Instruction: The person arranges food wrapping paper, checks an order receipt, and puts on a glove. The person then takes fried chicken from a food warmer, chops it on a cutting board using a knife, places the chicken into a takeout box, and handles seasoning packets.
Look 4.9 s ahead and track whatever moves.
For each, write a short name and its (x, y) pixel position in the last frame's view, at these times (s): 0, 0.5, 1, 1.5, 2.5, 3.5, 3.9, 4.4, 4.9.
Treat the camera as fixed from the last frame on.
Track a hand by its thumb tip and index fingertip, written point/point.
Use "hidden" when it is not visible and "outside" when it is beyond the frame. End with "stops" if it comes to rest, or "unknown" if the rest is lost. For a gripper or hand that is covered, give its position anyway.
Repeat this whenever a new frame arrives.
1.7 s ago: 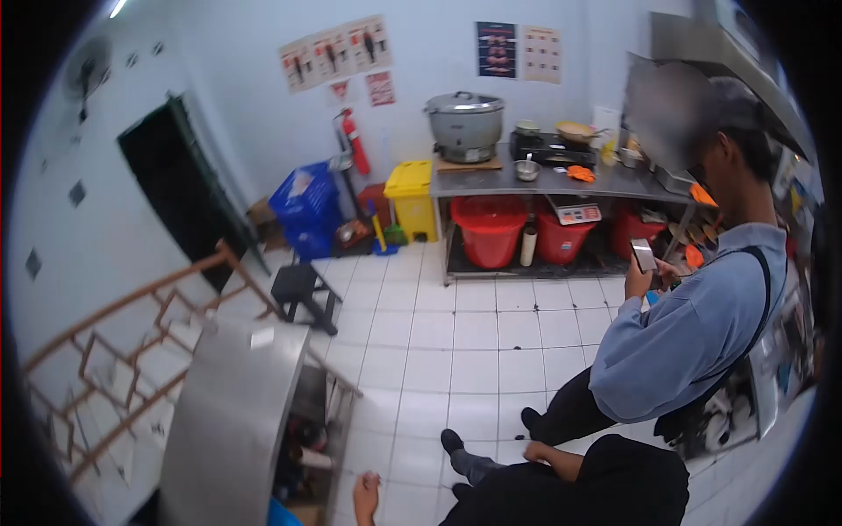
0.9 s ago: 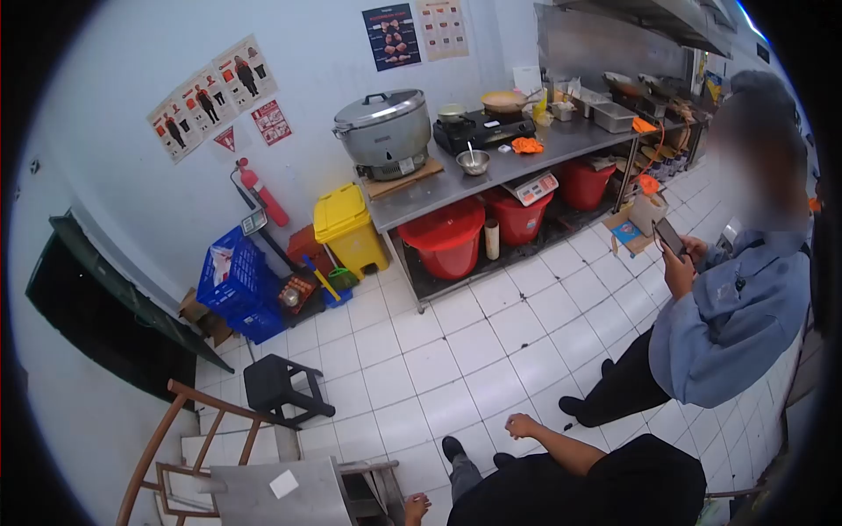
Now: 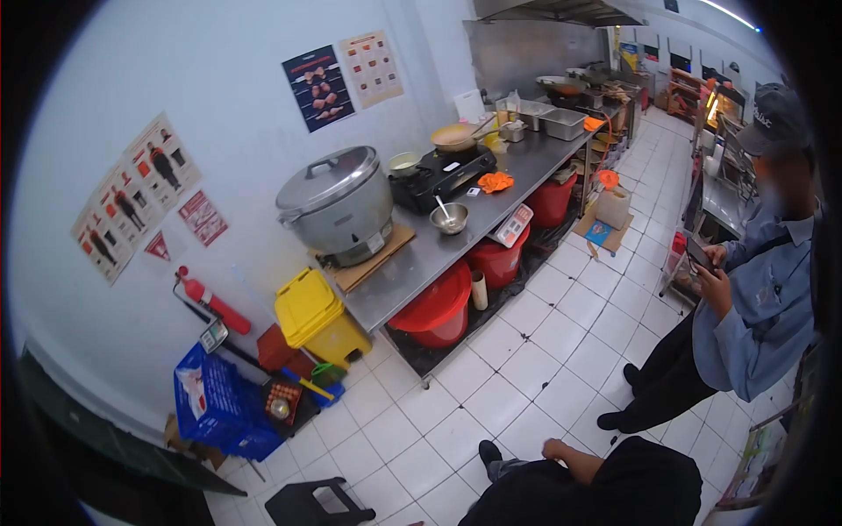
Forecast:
left hand: (425, 515)/(425, 516) (409, 432)/(408, 432) (331, 316)/(337, 317) (330, 262)/(339, 268) (327, 268)/(335, 271) (317, 266)/(326, 270) (322, 264)/(329, 269) stops
right hand: (539, 456)/(544, 454) (507, 405)/(509, 409) (500, 383)/(503, 386) (500, 391)/(503, 392) (492, 372)/(493, 378) (492, 368)/(492, 376) (488, 374)/(491, 382) stops

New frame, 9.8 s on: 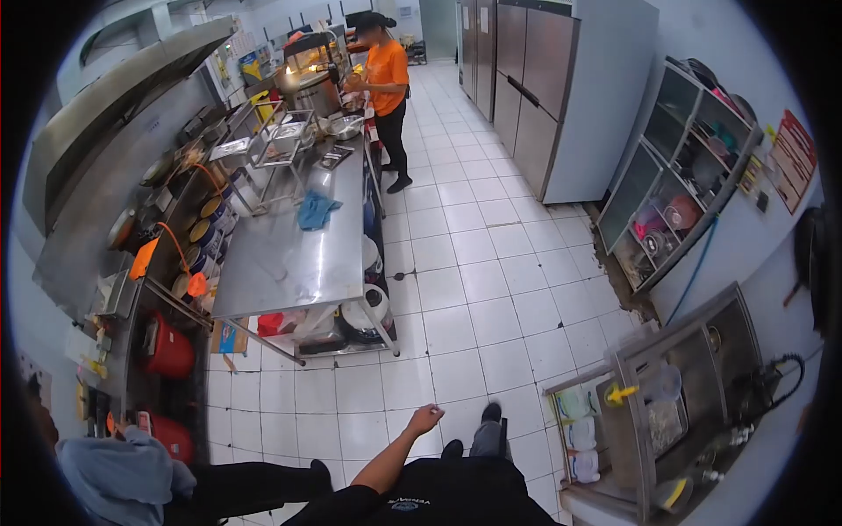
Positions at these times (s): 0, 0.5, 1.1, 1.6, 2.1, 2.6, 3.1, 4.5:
blue cooler lid: hidden (362, 185) (362, 185) (362, 185) (352, 181) (350, 164) (356, 160) hidden
left hand: (443, 413)/(441, 411) (428, 314)/(423, 316) (373, 176)/(367, 173) (365, 176)/(358, 171) (366, 184)/(357, 181) (366, 183)/(357, 179) (365, 183)/(356, 178) (420, 316)/(411, 330)
right hand: (515, 500)/(514, 498) (551, 324)/(551, 325) (482, 244)/(485, 248) (378, 191)/(380, 196) (359, 174)/(368, 184) (354, 165)/(359, 167) (358, 163)/(362, 164) (437, 256)/(438, 253)

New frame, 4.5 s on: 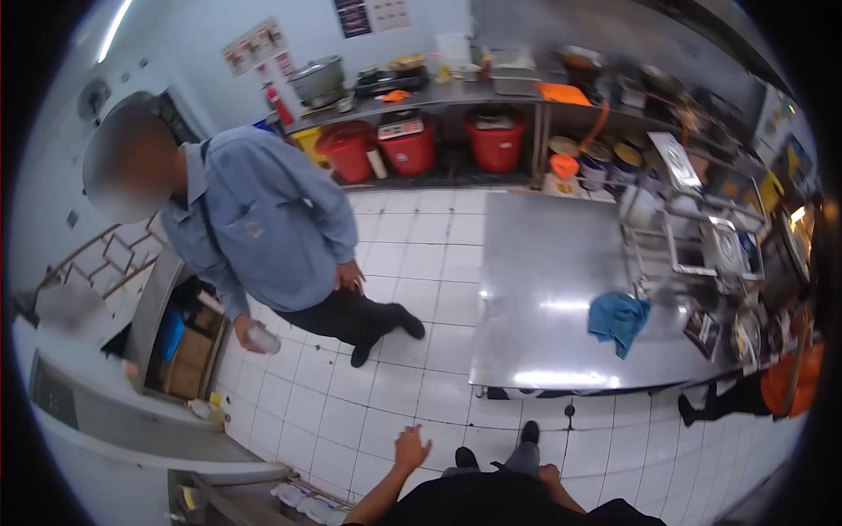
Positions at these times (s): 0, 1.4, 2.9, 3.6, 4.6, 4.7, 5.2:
stack of white wrapping paper: hidden (517, 306) (414, 322) (422, 306) (300, 201) (293, 199) (232, 218)
left hand: (429, 441)/(418, 428) (392, 342)/(378, 332) (412, 305)/(415, 309) (409, 297)/(410, 305) (283, 209)/(287, 215) (277, 209)/(279, 213) (224, 231)/(224, 236)
right hand: (537, 472)/(542, 473) (508, 321)/(523, 317) (422, 339)/(417, 345) (453, 309)/(438, 317) (320, 190)/(324, 192) (309, 189)/(313, 192) (235, 200)/(239, 205)

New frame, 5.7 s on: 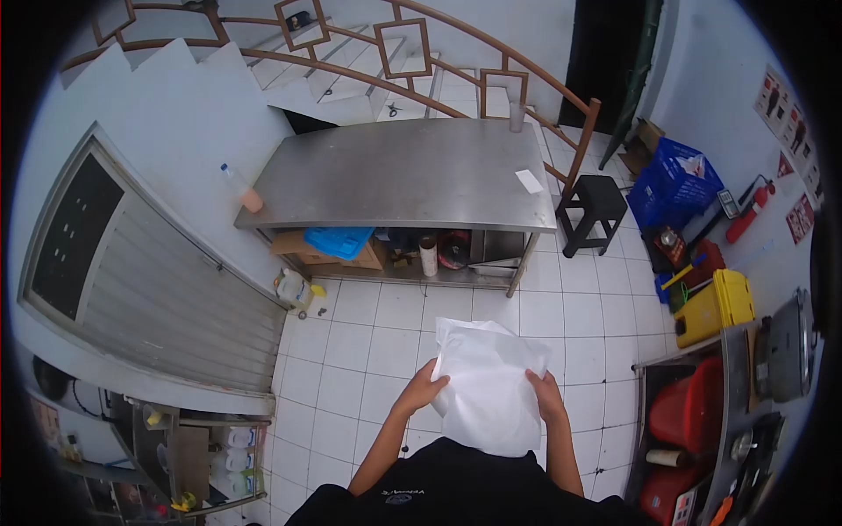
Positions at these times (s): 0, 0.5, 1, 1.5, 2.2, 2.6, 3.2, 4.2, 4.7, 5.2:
stack of white wrapping paper: (488, 385) (453, 215) (439, 194) (436, 180) (444, 188) (443, 184) (442, 175) (457, 170) (455, 172) (450, 177)
left hand: (444, 378)/(442, 362) (420, 210)/(413, 201) (416, 199)/(405, 196) (410, 184)/(406, 185) (413, 189)/(413, 195) (421, 175)/(421, 181) (442, 154)/(448, 157) (422, 181)/(423, 180) (419, 190)/(422, 182) (423, 186)/(416, 182)
right hand: (527, 372)/(523, 366) (483, 200)/(483, 202) (467, 193)/(474, 191) (461, 168)/(465, 171) (493, 181)/(493, 184) (477, 186)/(478, 189) (484, 169)/(487, 177) (489, 162)/(494, 171) (427, 103)/(421, 109) (469, 177)/(489, 177)

